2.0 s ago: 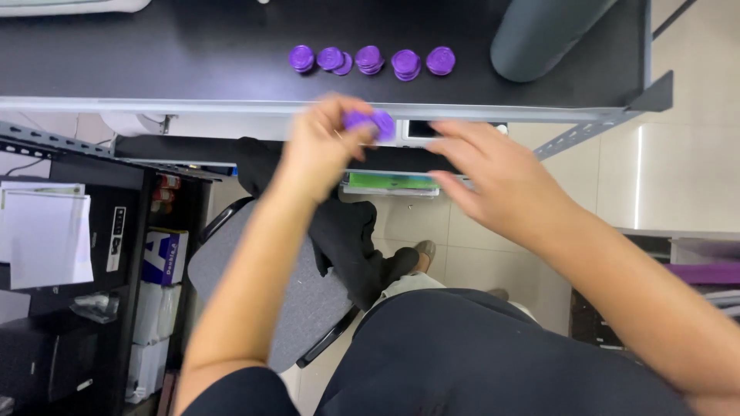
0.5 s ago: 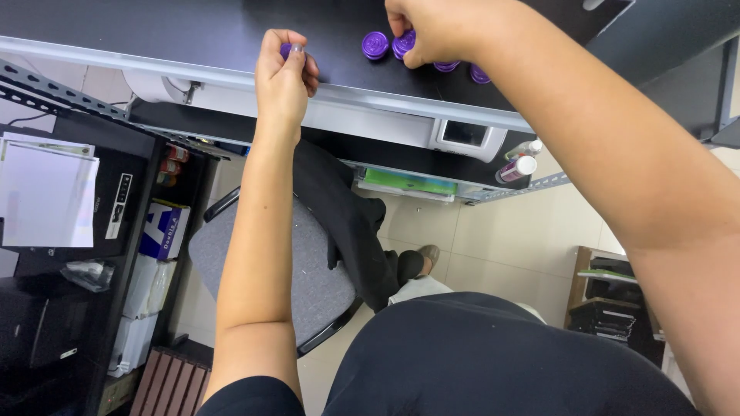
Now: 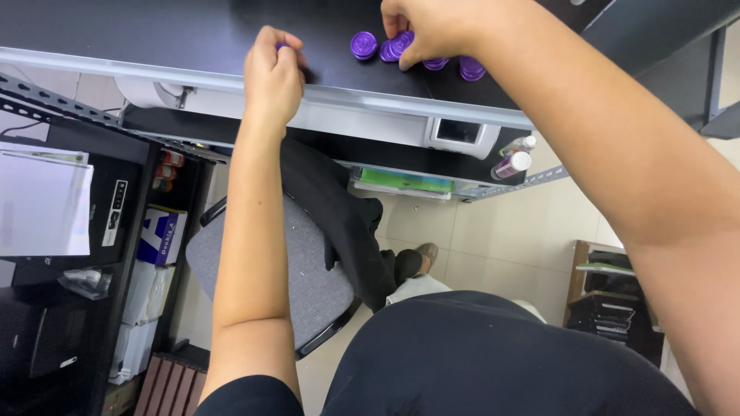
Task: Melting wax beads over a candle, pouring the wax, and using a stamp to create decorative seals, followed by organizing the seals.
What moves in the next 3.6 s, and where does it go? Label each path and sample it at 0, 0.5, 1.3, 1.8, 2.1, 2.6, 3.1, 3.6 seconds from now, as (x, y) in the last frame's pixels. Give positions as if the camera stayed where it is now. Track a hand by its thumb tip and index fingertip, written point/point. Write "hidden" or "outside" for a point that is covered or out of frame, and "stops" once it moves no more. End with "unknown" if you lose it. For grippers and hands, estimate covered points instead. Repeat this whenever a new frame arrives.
purple wax seal: (282, 46) (304, 33) hidden hidden hidden (295, 34) hidden hidden
stack of purple wax seals: (471, 68) (471, 68) (471, 68) (471, 68) (471, 68) (469, 60) stops
stack of purple wax seals: (506, 63) (506, 63) (507, 63) (506, 61) (499, 65) (492, 71) stops
left hand: (280, 55)/(297, 49) (314, 34)/(285, 40) (313, 29)/(299, 40) (315, 26)/(300, 36) (312, 33)/(296, 39) (313, 35)/(285, 45) (310, 34)/(294, 40) (310, 36)/(294, 42)
right hand: (404, 66)/(397, 40) (503, 77)/(494, 27) (510, 77)/(499, 49) (511, 74)/(499, 46) (502, 78)/(492, 48) (476, 77)/(476, 48) (487, 62)/(474, 41) (478, 70)/(470, 46)

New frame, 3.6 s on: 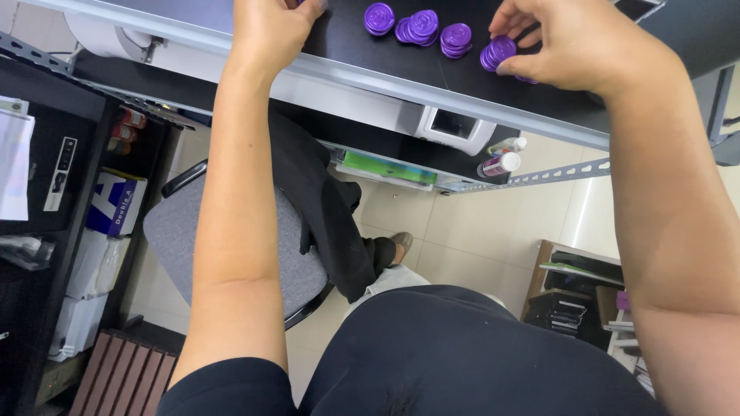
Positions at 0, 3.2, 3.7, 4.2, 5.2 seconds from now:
stack of purple wax seals: (419, 28) (419, 28) (426, 24) (439, 16) (435, 18)
right hand: (503, 69)/(498, 41) (433, 52)/(433, 17) (435, 37)/(423, 18) (448, 27)/outside (446, 37)/(431, 8)

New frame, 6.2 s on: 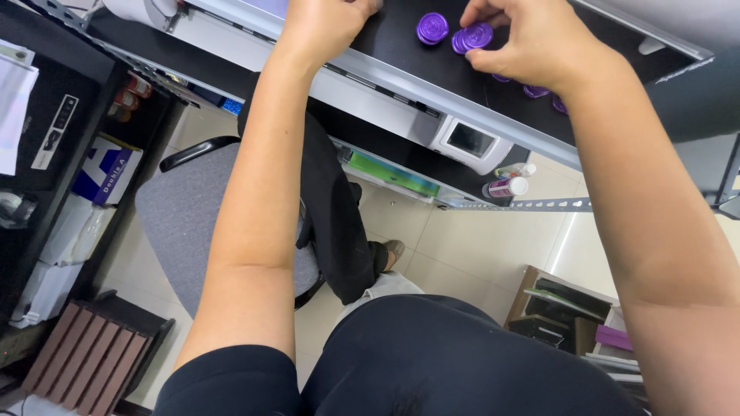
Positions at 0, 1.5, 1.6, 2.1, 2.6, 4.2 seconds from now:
stack of purple wax seals: (432, 29) (430, 26) (432, 26) (431, 24) (430, 26) (619, 95)
left hand: (372, 0)/(360, 6) outside/(358, 2) outside/(355, 2) outside/(352, 3) outside/(351, 3) (562, 151)/(600, 126)
right hand: (476, 55)/(466, 29) (439, 37)/(418, 4) (439, 38)/(420, 3) (438, 37)/(424, 3) (437, 36)/(420, 9) (610, 346)/(603, 342)

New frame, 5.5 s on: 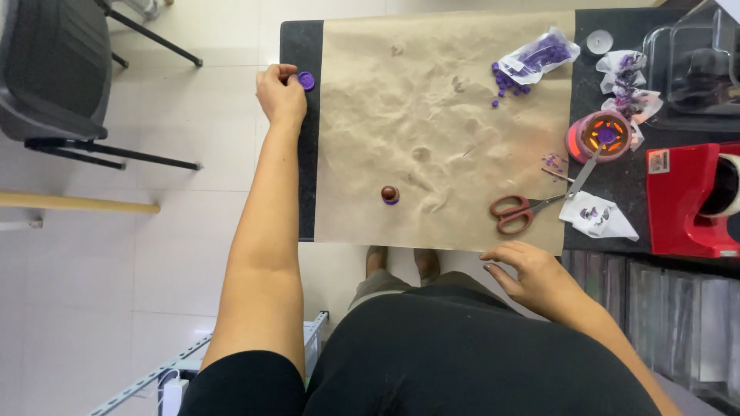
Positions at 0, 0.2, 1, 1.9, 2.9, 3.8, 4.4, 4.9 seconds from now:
left hand: (289, 80)/(297, 73) (286, 104)/(294, 92) (361, 191)/(354, 151) (363, 192)/(355, 151) (362, 191)/(355, 153) (356, 192)/(349, 153) (358, 197)/(349, 154) (341, 222)/(338, 211)
right hand: (487, 268)/(483, 259) (469, 262)/(465, 252) (482, 217)/(477, 210) (500, 215)/(494, 208) (498, 118)/(494, 98) (563, 170)/(558, 168) (563, 173)/(554, 155) (589, 161)/(575, 152)

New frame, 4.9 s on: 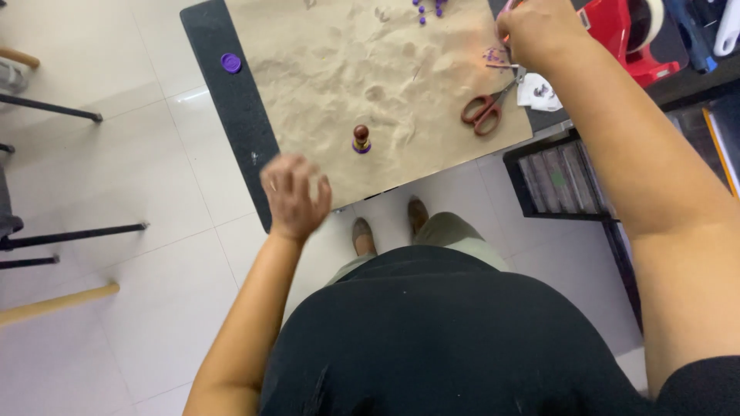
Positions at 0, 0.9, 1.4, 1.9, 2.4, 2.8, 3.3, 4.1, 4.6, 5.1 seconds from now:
thin stirring stick: (501, 66) hidden hidden (560, 1) outside outside outside outside stops
left hand: (326, 179)/(319, 168) (520, 121)/(498, 93) (523, 119)/(500, 86) (508, 87)/(496, 76) (523, 62)/(516, 72) (520, 57)/(517, 64) (526, 57)/(527, 65) stops
right hand: (520, 46)/(505, 43) (483, 63)/(487, 70) (482, 59)/(485, 64) (550, 15)/(544, 11) outside outside outside outside outside outside

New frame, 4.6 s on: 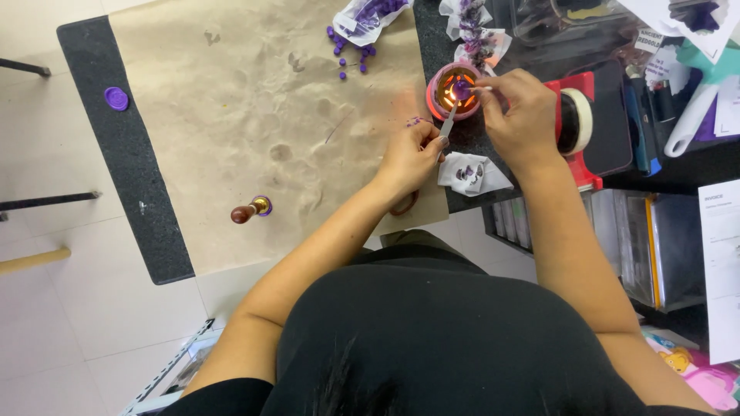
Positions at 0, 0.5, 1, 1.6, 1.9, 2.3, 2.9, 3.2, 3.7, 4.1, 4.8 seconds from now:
right hand: (480, 90)/(474, 86) (481, 84)/(478, 83) (480, 88)/(476, 86) (480, 87)/(477, 86) (478, 90)/(475, 88) (480, 89)/(476, 87) (480, 91)/(477, 86) (483, 96)/(486, 88) (487, 92)/(488, 91) (485, 93)/(490, 96) (503, 91)/(502, 95)

